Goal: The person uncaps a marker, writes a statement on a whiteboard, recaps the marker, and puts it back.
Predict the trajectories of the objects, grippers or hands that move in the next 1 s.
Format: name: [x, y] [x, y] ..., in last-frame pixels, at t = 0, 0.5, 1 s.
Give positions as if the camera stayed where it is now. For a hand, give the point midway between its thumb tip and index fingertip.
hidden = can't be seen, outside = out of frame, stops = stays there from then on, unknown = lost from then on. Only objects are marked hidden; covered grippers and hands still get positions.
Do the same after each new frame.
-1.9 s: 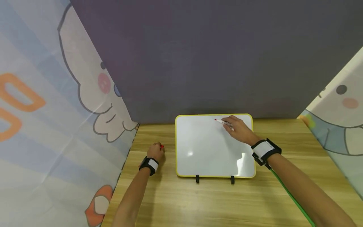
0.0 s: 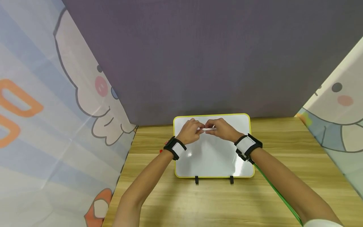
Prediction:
white marker with red end: [208, 129] [208, 126] [212, 118]
right hand: [206, 132] [206, 126] [204, 118]

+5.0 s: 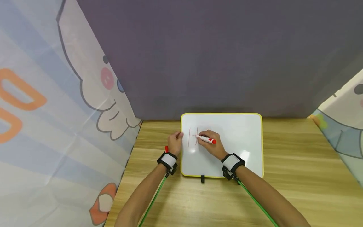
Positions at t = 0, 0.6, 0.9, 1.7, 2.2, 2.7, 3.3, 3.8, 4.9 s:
white marker with red end: [206, 139] [210, 137] [211, 139] [214, 136] [211, 142] [219, 138] [219, 138] [222, 140] [223, 143]
right hand: [198, 139] [202, 136] [203, 138] [206, 134] [202, 142] [210, 136] [211, 138] [213, 139] [215, 141]

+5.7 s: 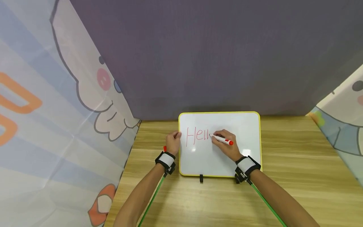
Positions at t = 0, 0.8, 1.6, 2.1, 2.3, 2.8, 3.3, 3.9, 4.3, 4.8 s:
white marker with red end: [223, 139] [224, 139] [234, 137] [234, 142] [236, 142] [237, 137] [240, 144] [243, 140] [244, 140] [244, 143]
right hand: [215, 138] [215, 136] [225, 135] [225, 140] [227, 140] [228, 136] [230, 142] [233, 136] [235, 137] [236, 141]

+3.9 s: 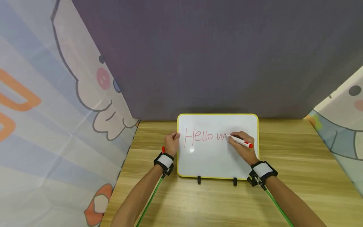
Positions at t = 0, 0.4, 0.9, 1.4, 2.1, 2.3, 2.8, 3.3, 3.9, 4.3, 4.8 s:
white marker with red end: [242, 141] [242, 142] [242, 145] [242, 141] [246, 141] [244, 141] [246, 145] [248, 141] [250, 142] [249, 139] [248, 146]
right hand: [232, 138] [233, 139] [234, 142] [233, 138] [236, 138] [236, 137] [237, 142] [239, 137] [241, 137] [241, 135] [239, 142]

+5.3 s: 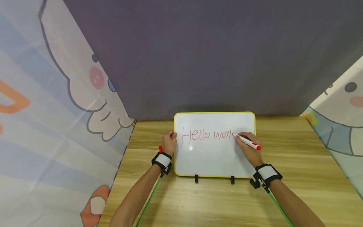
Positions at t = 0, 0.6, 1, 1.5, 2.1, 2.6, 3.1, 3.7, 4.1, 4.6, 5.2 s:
white marker with red end: [249, 143] [250, 139] [249, 147] [250, 143] [249, 145] [252, 146] [256, 141] [255, 142] [255, 146] stops
right hand: [240, 137] [242, 134] [242, 141] [242, 138] [240, 141] [243, 142] [248, 135] [247, 137] [247, 142] stops

